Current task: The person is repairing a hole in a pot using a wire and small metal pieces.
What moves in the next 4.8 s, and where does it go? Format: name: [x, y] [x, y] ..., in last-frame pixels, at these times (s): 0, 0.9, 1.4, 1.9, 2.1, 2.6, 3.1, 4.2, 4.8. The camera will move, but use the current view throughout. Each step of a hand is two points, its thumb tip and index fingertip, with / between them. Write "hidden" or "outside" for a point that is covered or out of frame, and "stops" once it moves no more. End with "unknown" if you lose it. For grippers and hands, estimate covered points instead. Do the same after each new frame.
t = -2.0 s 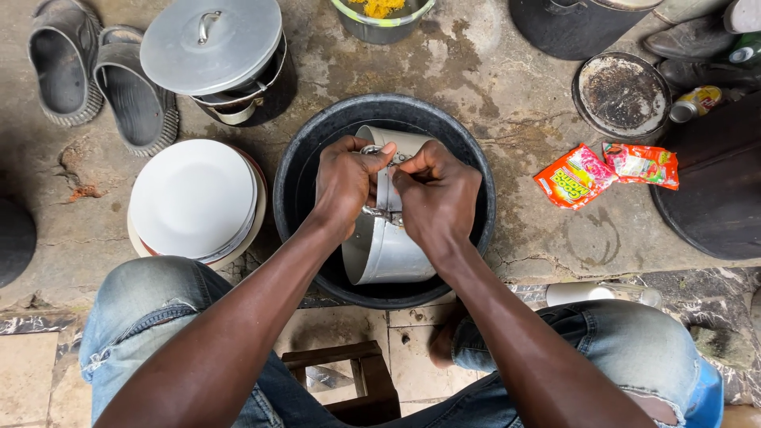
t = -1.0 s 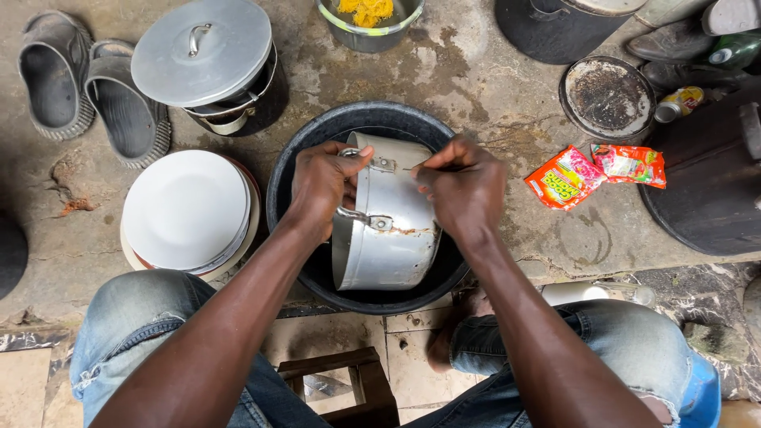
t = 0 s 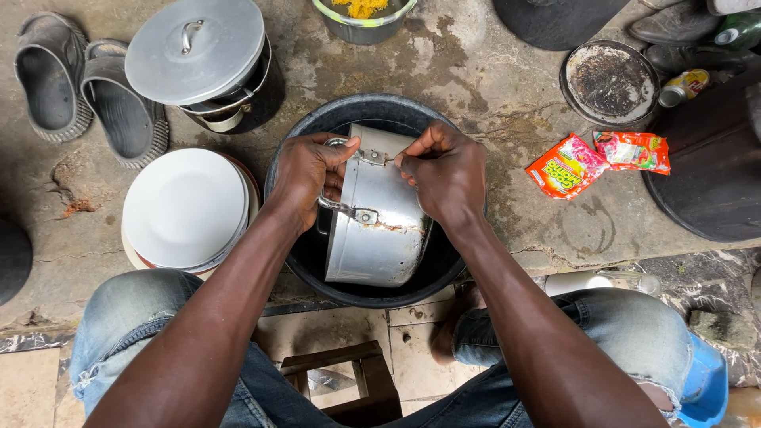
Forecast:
silver aluminium pot with handles: [379, 207] [361, 192] [354, 189] stops
thin wire: [416, 156] [426, 179] [419, 177] [408, 182] [404, 181] [412, 175] [415, 178] [413, 182] [410, 182]
left hand: [357, 138]/[355, 155] [312, 115]/[322, 141] [307, 114]/[314, 139] [304, 113]/[309, 140] [303, 112]/[307, 140] stops
right hand: [401, 156]/[407, 157] [411, 186]/[414, 179] [405, 185]/[408, 179] [397, 184]/[399, 178] [396, 185]/[399, 179] [397, 180]/[401, 175] [402, 181]/[404, 179] [403, 182]/[401, 179] [394, 185]/[397, 182]

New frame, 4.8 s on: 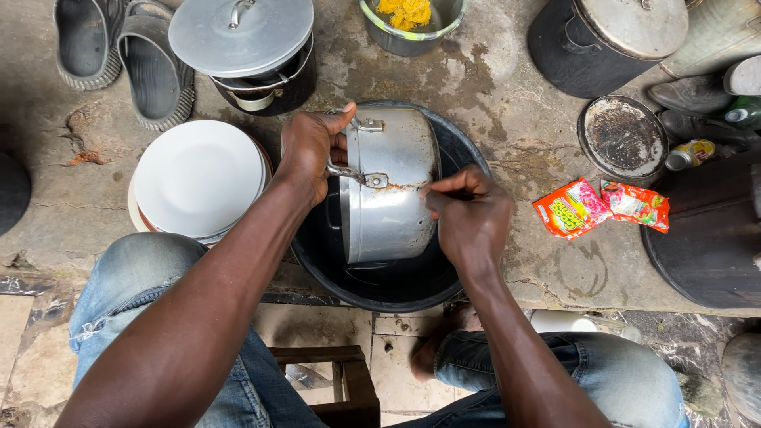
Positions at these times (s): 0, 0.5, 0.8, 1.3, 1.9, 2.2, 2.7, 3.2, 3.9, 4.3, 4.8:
thin wire: [445, 191] [440, 196] [444, 190] [441, 194] [432, 188] [427, 196] [421, 191] [419, 190] [428, 180] [406, 195] [410, 193]
left hand: [349, 104]/[352, 130] [350, 104]/[354, 131] [349, 105]/[351, 131] [350, 104]/[348, 129] [319, 111]/[333, 130] stops
right hand: [428, 192]/[433, 190] [426, 196]/[427, 192] [427, 192]/[429, 192] [424, 192]/[428, 193] [421, 188]/[421, 177] [418, 188]/[414, 189] [418, 188]/[409, 185] [421, 189]/[412, 174] [432, 181]/[419, 164] [414, 193]/[405, 177] [413, 189]/[400, 176]

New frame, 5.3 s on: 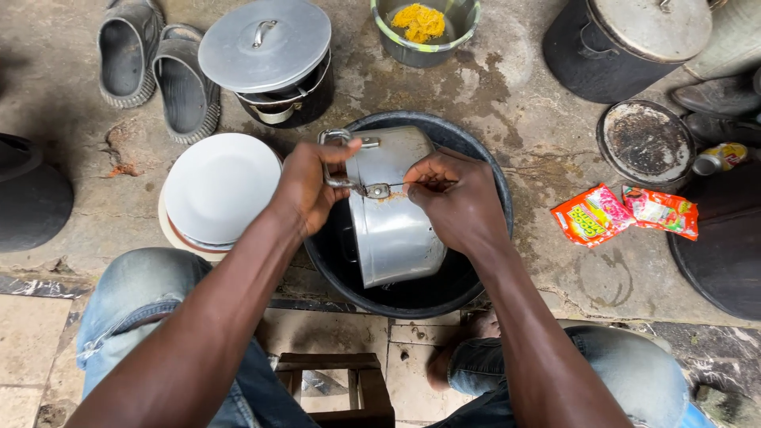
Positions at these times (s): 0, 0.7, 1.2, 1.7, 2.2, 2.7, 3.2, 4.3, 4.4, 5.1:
silver aluminium pot with handles: [396, 204] [385, 204] [384, 206] [384, 206] [385, 205] [386, 205] [389, 209] [395, 220] stops
thin wire: [423, 182] [409, 174] [409, 165] [411, 167] [409, 171] [416, 174] [419, 176] [396, 201] stops
left hand: [354, 137]/[361, 150] [347, 132]/[361, 145] [352, 132]/[363, 152] [352, 134]/[361, 155] [352, 132]/[361, 153] [353, 132]/[359, 154] [371, 140]/[377, 163] [392, 165]/[388, 186] [392, 166]/[388, 188] [387, 155]/[388, 175]
right hand: [406, 191]/[406, 182] [400, 186]/[399, 175] [389, 178]/[395, 171] [391, 180]/[396, 174] [390, 183]/[391, 181] [395, 181]/[397, 178] [397, 186]/[399, 181] [382, 206]/[381, 201] stops

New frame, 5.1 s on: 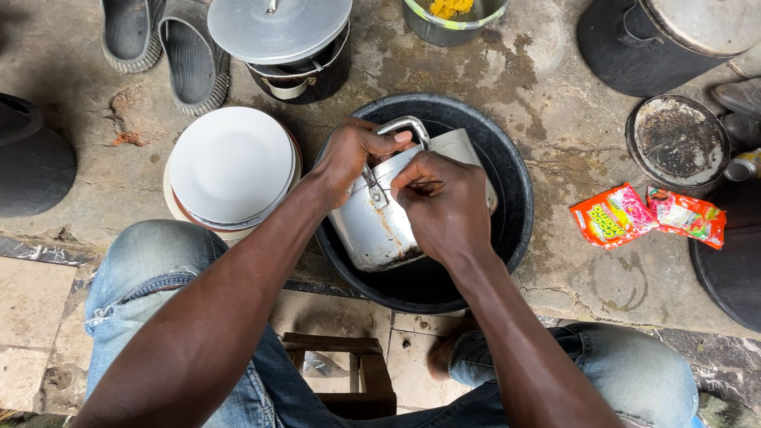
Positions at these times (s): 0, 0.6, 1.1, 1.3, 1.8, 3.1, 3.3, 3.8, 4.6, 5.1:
silver aluminium pot with handles: [407, 200] [409, 197] [410, 199] [409, 199] [411, 201] [402, 205] [398, 201] [392, 177] stops
thin wire: [413, 187] [418, 190] [415, 178] [413, 178] [414, 184] [439, 169] [455, 168] [532, 166] [544, 233] [545, 238]
left hand: [407, 134]/[406, 155] [408, 129]/[407, 153] [411, 129]/[398, 159] [410, 130]/[402, 158] [411, 134]/[414, 155] [415, 139]/[415, 163] [409, 142]/[404, 158] [367, 106]/[375, 115] [355, 99]/[362, 111] [359, 103]/[366, 115]
right hand: [400, 187]/[396, 187] [404, 188]/[399, 189] [397, 177]/[394, 173] [397, 175]/[393, 173] [404, 185]/[395, 183] [409, 175]/[415, 168] [433, 169]/[440, 164] [499, 180]/[507, 179] [546, 222]/[542, 227] [549, 226]/[540, 232]

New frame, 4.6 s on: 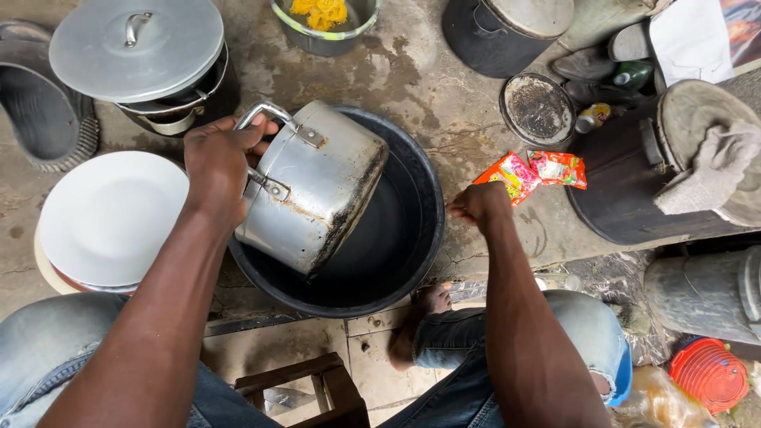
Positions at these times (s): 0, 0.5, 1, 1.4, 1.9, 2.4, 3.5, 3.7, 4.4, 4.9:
silver aluminium pot with handles: [312, 187] [316, 189] [334, 194] [336, 193] [327, 193] [322, 190] [325, 189] [326, 189] [320, 186] [320, 186]
thin wire: [455, 208] [456, 212] [436, 141] [376, 159] [358, 151] [350, 140] [352, 139] [355, 137] stops
left hand: [262, 117]/[272, 128] [268, 121]/[278, 133] [277, 121]/[296, 136] [254, 114]/[274, 121] [267, 118]/[286, 131] [284, 125]/[298, 138] [288, 130]/[301, 146] [290, 130]/[304, 148] [295, 129]/[308, 145] [296, 134]/[311, 152]
right hand: [454, 199]/[453, 203] [457, 201]/[452, 208] [422, 149]/[420, 143] [363, 170]/[371, 155] [345, 161]/[348, 154] [338, 155]/[343, 147] [346, 152]/[355, 142] [347, 150]/[358, 141] [349, 150]/[359, 137] [347, 150]/[358, 134]

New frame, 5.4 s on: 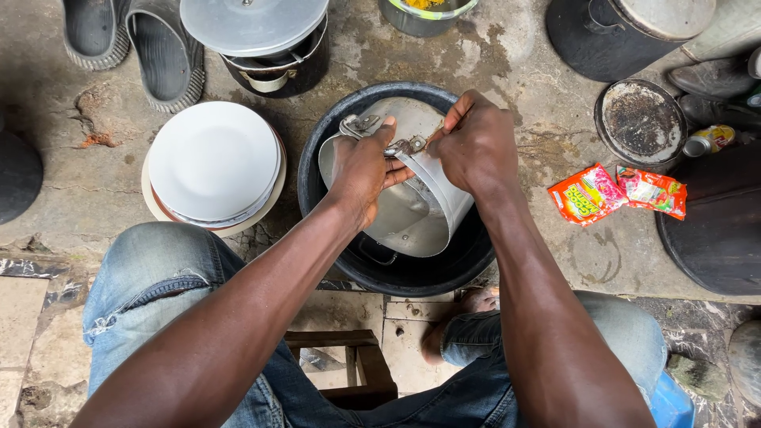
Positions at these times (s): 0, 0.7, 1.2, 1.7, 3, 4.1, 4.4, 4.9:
silver aluminium pot with handles: [402, 176] [401, 176] [401, 177] [410, 180] [403, 193] [397, 196] [403, 197] [408, 203]
thin wire: [448, 130] [449, 130] [462, 125] [469, 129] [512, 145] [445, 155] [450, 148] [455, 141]
left hand: [391, 121]/[402, 142] [396, 123]/[394, 141] [388, 121]/[394, 138] [375, 128]/[373, 138] [314, 143]/[345, 151] [311, 144]/[339, 153] [321, 139]/[324, 134] [398, 167]/[409, 148]
right hand: [434, 144]/[449, 131] [437, 144]/[453, 133] [446, 133]/[462, 125] [454, 134]/[461, 131] [494, 152]/[505, 152] [421, 173]/[418, 155] [430, 157]/[431, 145] [432, 147]/[436, 139]

